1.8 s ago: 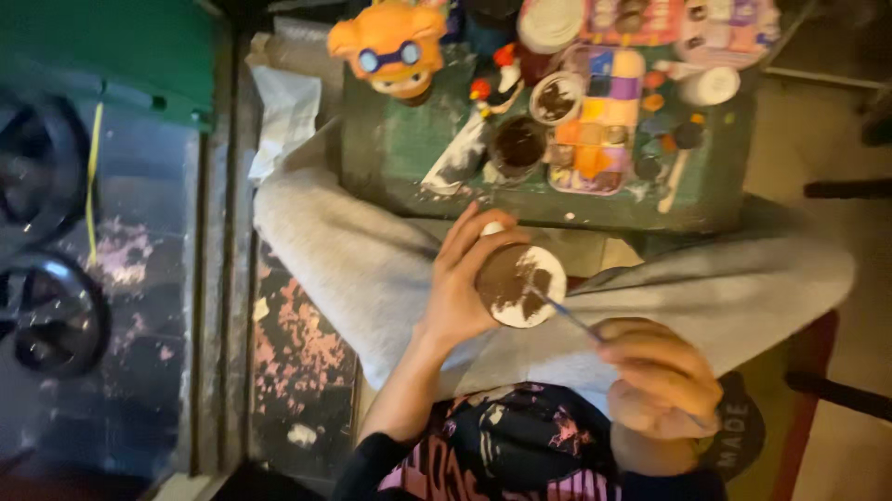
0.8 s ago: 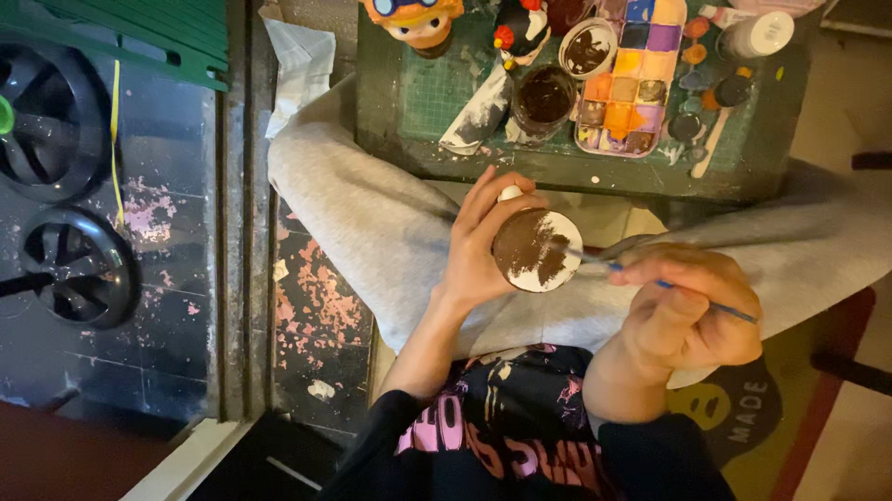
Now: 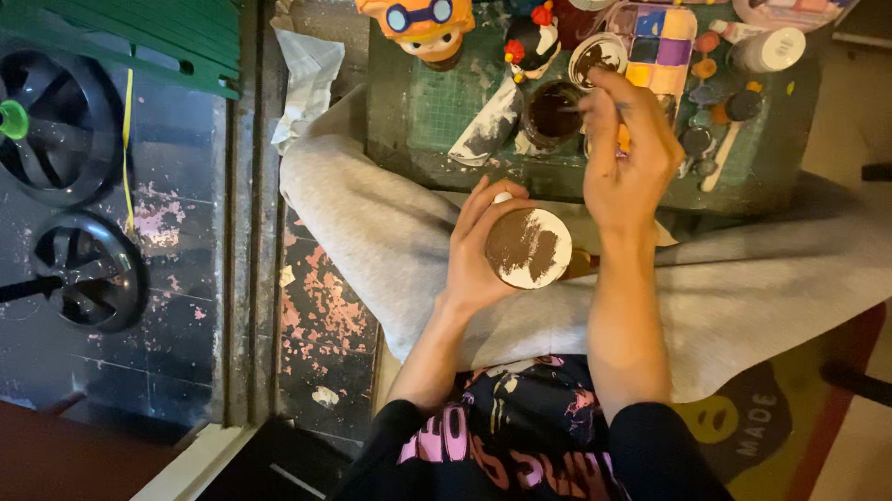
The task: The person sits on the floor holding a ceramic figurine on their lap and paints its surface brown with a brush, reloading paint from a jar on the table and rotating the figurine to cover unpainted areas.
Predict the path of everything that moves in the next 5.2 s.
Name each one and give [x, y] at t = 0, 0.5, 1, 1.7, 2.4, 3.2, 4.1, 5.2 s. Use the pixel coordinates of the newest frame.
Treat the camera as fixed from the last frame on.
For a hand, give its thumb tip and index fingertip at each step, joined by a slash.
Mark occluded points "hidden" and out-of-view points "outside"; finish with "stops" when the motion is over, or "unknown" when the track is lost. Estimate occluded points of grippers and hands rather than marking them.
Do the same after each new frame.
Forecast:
thin blue paintbrush: [602, 107] [599, 106] [592, 100] [725, 257] [666, 238] [658, 235] [625, 277] [656, 282]
right hand: [606, 96]/[600, 80] [614, 93]/[608, 72] [573, 92]/[569, 74] [780, 269]/[771, 245] [730, 253]/[729, 232] [714, 256]/[706, 240] [684, 282]/[666, 260] [703, 295]/[682, 268]

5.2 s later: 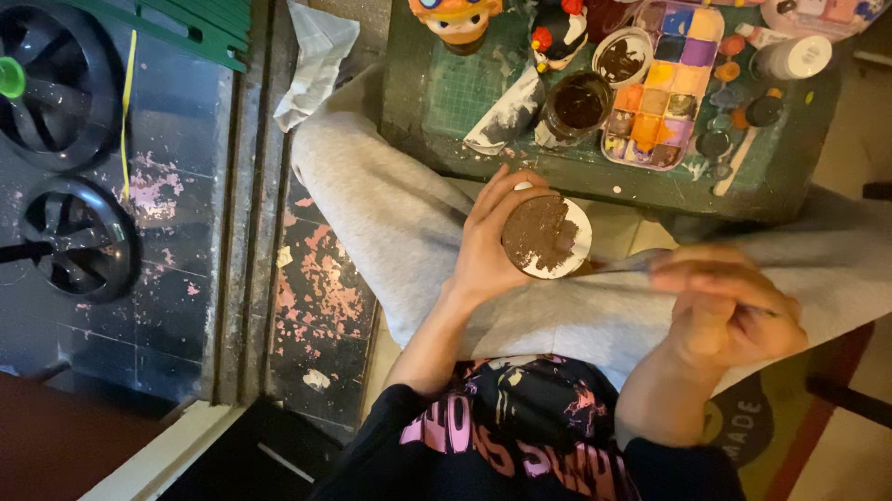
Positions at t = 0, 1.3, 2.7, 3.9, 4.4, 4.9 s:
thin blue paintbrush: [669, 280] [686, 251] [700, 246] [699, 251] [697, 249] [705, 245]
right hand: [716, 295]/[696, 268] [741, 267]/[724, 251] [760, 255]/[737, 248] [767, 248]/[744, 239] [767, 245]/[737, 246] [781, 243]/[757, 235]

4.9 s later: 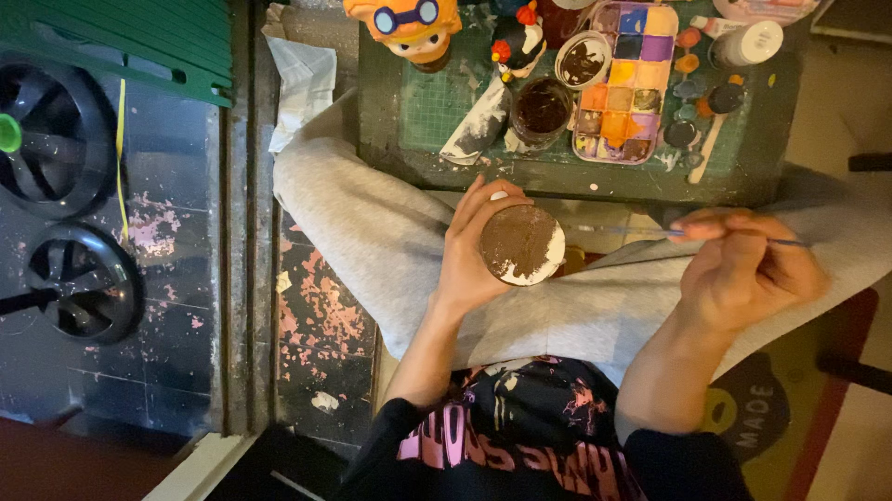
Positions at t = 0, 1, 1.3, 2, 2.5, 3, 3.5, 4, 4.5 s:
thin blue paintbrush: [683, 234] [665, 227] [664, 230] [664, 251] [666, 268] [659, 278] [640, 283] [646, 263] [646, 264]
right hand: [754, 225]/[732, 220] [727, 220]/[719, 206] [720, 226]/[716, 216] [725, 242]/[718, 245] [721, 261]/[717, 257] [721, 280]/[714, 269] [693, 288]/[692, 288] [699, 293]/[699, 277] [688, 272]/[688, 275]

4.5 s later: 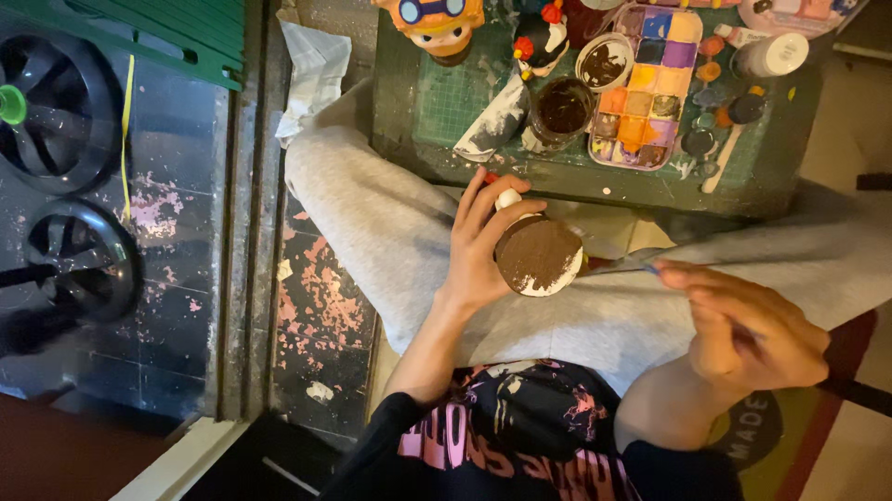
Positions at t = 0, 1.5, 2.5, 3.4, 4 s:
thin blue paintbrush: [659, 271] [663, 276] [674, 289] [628, 303] [621, 298]
right hand: [702, 282]/[702, 284] [713, 291]/[717, 292] [722, 295]/[728, 294] [667, 308]/[667, 301] [664, 318]/[668, 310]

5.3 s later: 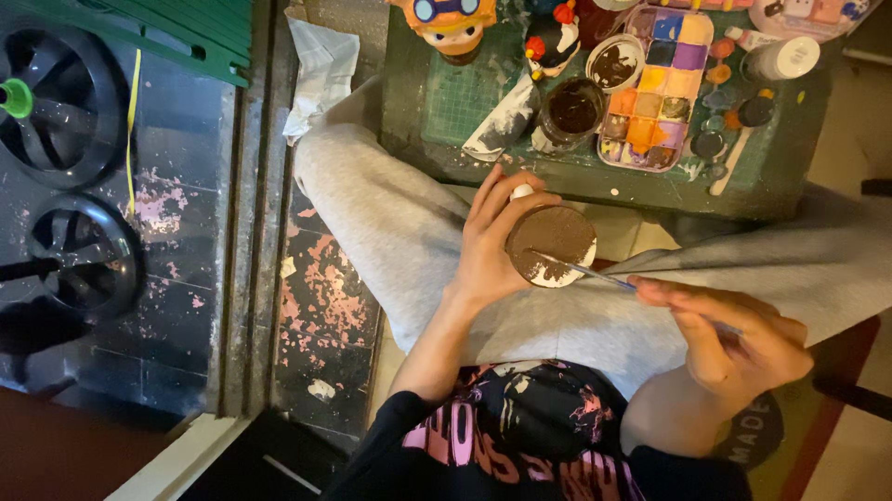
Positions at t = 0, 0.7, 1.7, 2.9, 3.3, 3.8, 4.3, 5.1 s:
ceramic figurine with round brown-and-white base: [551, 245] [549, 243] [546, 236] [533, 228] [539, 232] stops
thin blue paintbrush: [637, 291] [637, 325] [653, 131] hidden [652, 296] [659, 280] [640, 281] [624, 294]
left hand: [566, 261]/[551, 201] [566, 256]/[551, 199] [557, 250]/[546, 197] [551, 248]/[532, 190] [556, 248]/[539, 192] stops
right hand: [680, 294]/[684, 290] [694, 341]/[691, 326] [681, 138]/[684, 133] [803, 240]/[793, 240] [713, 308]/[713, 292] [705, 284]/[707, 276] [682, 288]/[680, 283] [663, 295]/[662, 289]

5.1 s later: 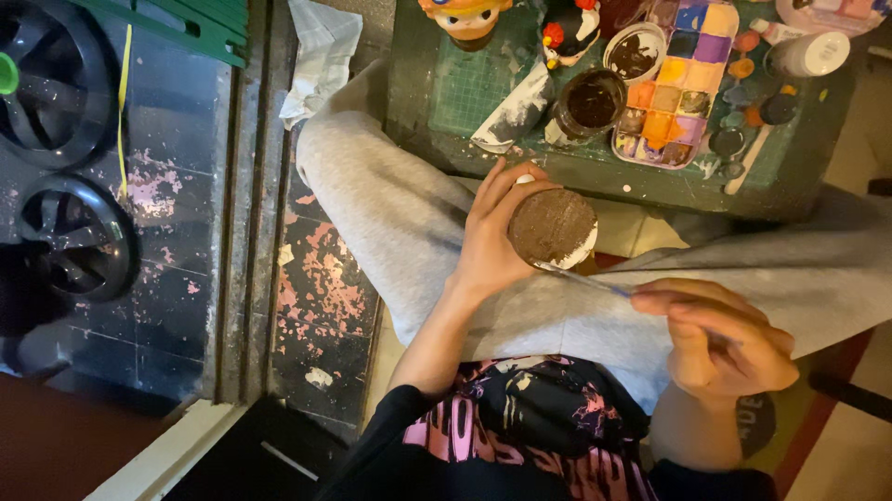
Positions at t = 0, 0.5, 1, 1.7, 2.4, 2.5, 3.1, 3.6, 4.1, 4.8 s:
thin blue paintbrush: [638, 296] [635, 286] [660, 289] [652, 298] [666, 292] [659, 299] [663, 297] [669, 291] [673, 292] [675, 284]
right hand: [680, 299]/[679, 293] [674, 287]/[673, 281] [708, 297]/[707, 293] [696, 304]/[701, 300] [715, 303]/[713, 296] [712, 310]/[712, 301] [713, 309]/[713, 300] [719, 305]/[720, 296] [723, 302]/[720, 292] [730, 298]/[725, 290]

